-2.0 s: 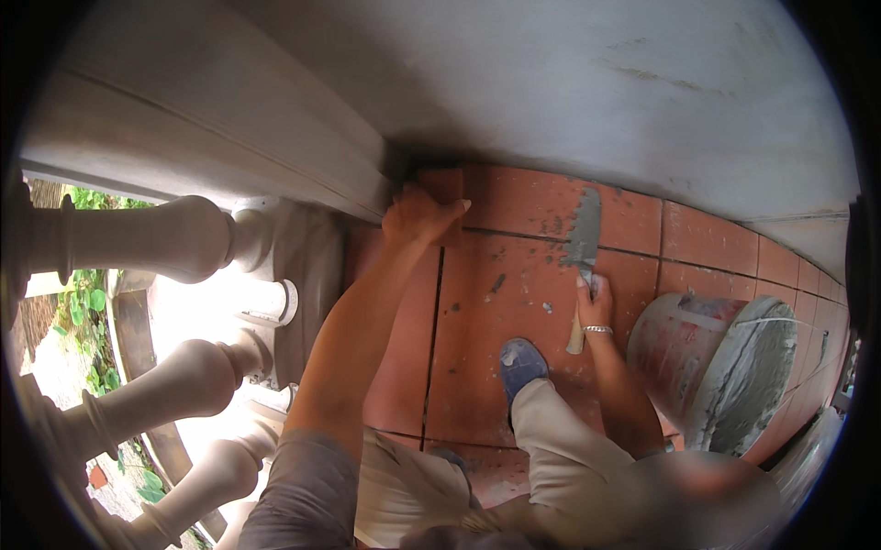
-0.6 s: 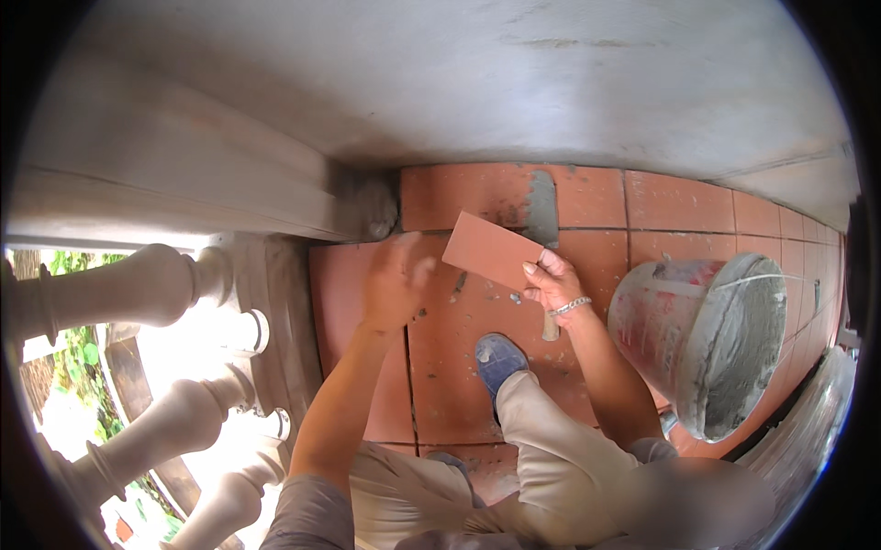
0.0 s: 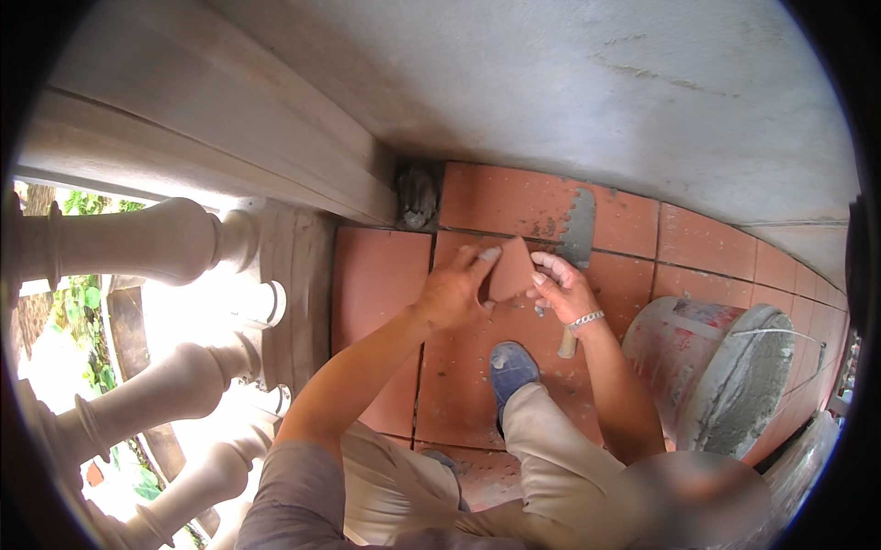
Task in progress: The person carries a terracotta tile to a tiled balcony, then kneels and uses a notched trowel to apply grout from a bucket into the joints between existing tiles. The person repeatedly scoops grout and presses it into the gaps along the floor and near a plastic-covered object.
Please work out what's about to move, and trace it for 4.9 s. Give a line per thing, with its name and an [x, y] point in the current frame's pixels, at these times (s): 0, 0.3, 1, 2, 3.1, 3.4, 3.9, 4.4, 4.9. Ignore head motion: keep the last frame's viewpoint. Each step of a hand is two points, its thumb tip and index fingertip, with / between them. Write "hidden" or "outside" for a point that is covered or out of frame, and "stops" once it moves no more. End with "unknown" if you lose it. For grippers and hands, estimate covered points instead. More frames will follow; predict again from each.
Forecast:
small cut terracotta tile: [509, 269] [431, 191] [421, 183] stops
left hand: [486, 298]/[492, 245] [438, 218]/[413, 191] [437, 201]/[409, 191] [416, 222]/[423, 184] [416, 197]/[419, 186] [416, 212]/[418, 188] stops
right hand: [536, 274]/[532, 265] [550, 282]/[547, 273] [553, 301]/[549, 293] [551, 310]/[549, 302] [547, 315]/[544, 306] stops

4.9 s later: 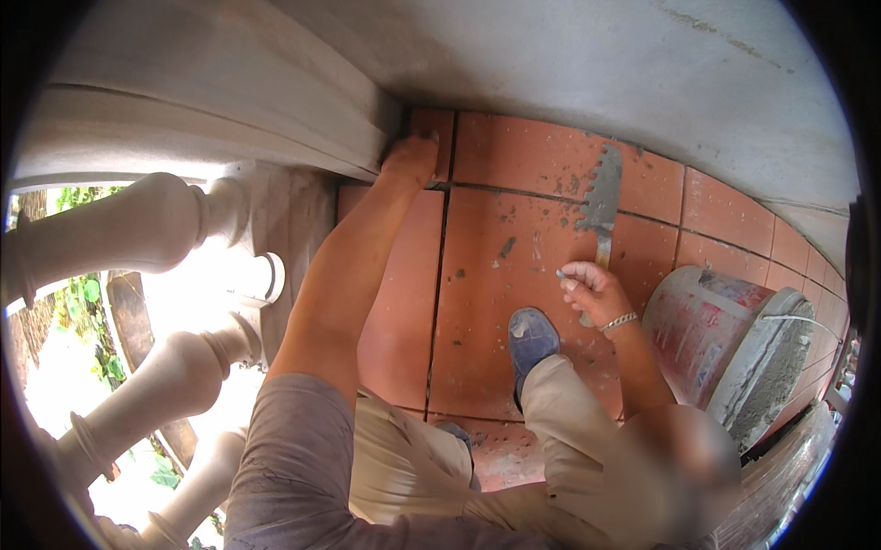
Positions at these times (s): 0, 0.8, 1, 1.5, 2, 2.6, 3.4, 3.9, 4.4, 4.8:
left hand: [426, 171]/[430, 138] [424, 157]/[427, 144] [423, 165]/[430, 141] [405, 178]/[429, 163] [409, 187]/[434, 164] [417, 162]/[433, 139] [417, 166]/[436, 137] [417, 165]/[434, 138] [486, 221]/[480, 191] [434, 195]/[432, 167]

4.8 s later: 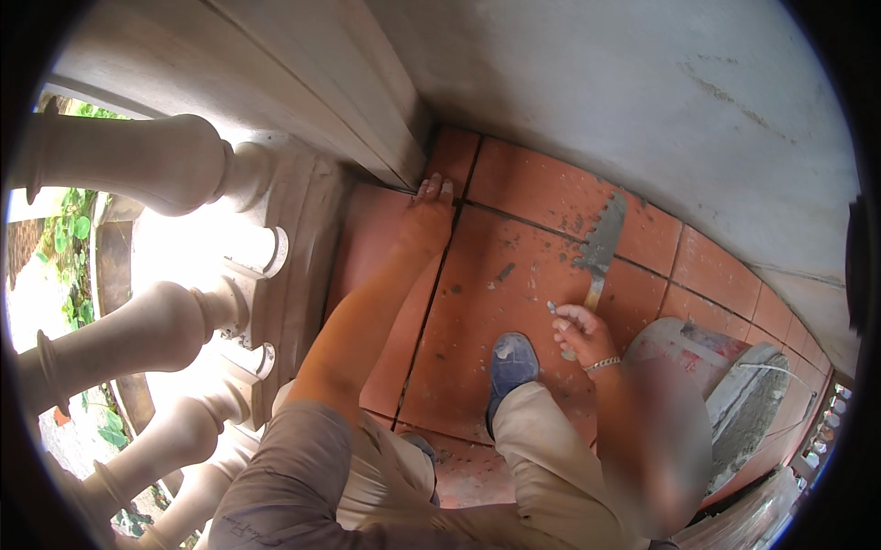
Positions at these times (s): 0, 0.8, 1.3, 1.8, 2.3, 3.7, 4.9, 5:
left hand: [444, 210]/[447, 184] [435, 216]/[441, 184] [441, 207]/[447, 179] [446, 195]/[457, 170] [429, 212]/[450, 187] [377, 290]/[388, 259] [378, 310]/[379, 258] [379, 319]/[372, 260]
right hand: [560, 322]/[557, 314] [558, 321]/[556, 313] [558, 324]/[556, 314] [560, 326]/[555, 316] [566, 343]/[565, 333] [467, 506]/[468, 504] [603, 548]/[617, 540] [599, 503]/[614, 488]

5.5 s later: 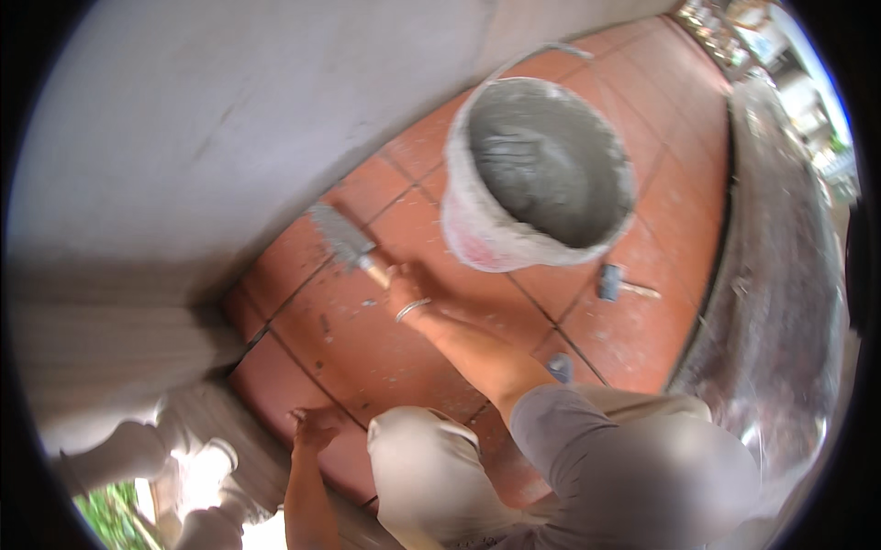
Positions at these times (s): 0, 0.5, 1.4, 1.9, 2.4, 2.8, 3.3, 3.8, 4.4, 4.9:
notched trowel with wooden handle: [362, 257] [643, 220] [709, 268] [629, 264] [647, 311] [660, 429] [691, 376] [701, 309] [701, 307] [693, 337]
left hand: [337, 433]/[297, 406] [339, 426]/[302, 399] [339, 421]/[307, 400] [335, 427]/[306, 402] [332, 424]/[304, 402] [342, 382]/[322, 358] [483, 312]/[476, 290] [597, 308]/[617, 278] [599, 309]/[612, 277] [592, 306]/[615, 277]
right hand: [390, 289]/[394, 274] [656, 251]/[654, 260] [708, 310]/[711, 303] [627, 294]/[634, 281] [644, 345]/[651, 337] [629, 455]/[634, 453] [671, 389]/[667, 394] [686, 313]/[686, 320] [684, 316]/[686, 320] [675, 351]/[674, 353]

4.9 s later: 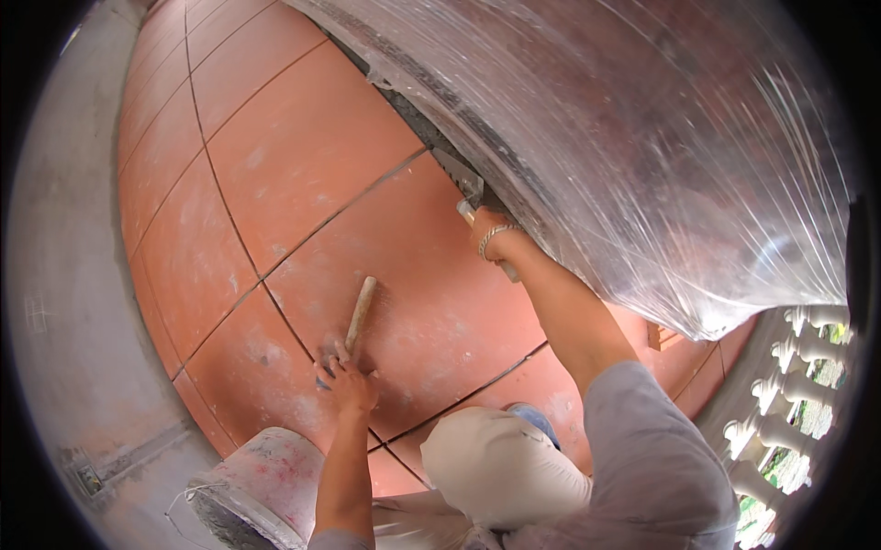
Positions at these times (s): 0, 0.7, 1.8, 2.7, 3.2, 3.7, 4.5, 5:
notched trowel with wooden handle: [468, 190] [562, 322] [584, 341] [452, 165] [500, 227] [576, 345] [606, 352] [589, 341]
right hand: [477, 238]/[486, 224] [575, 375]/[581, 359] [589, 385]/[607, 373] [451, 201]/[470, 189] [509, 271]/[521, 256] [585, 388]/[595, 377] [619, 378]/[632, 372] [604, 365]/[616, 360]

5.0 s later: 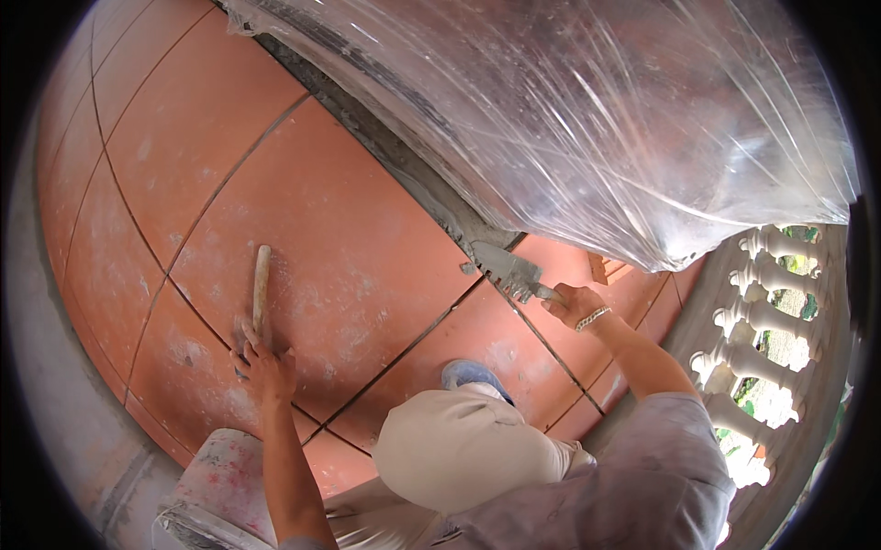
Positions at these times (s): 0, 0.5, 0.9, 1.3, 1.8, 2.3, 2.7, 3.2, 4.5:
notched trowel with wooden handle: [524, 282] [525, 285] [524, 279] [522, 275] [522, 274] [498, 249] [496, 246] [489, 244] [409, 229]
right hand: [545, 306]/[559, 300] [545, 305]/[558, 300] [544, 299]/[560, 295] [539, 296]/[553, 292] [538, 294]/[552, 289] [510, 268]/[523, 262] [513, 268]/[527, 268] [501, 259]/[515, 259] [440, 258]/[446, 245]

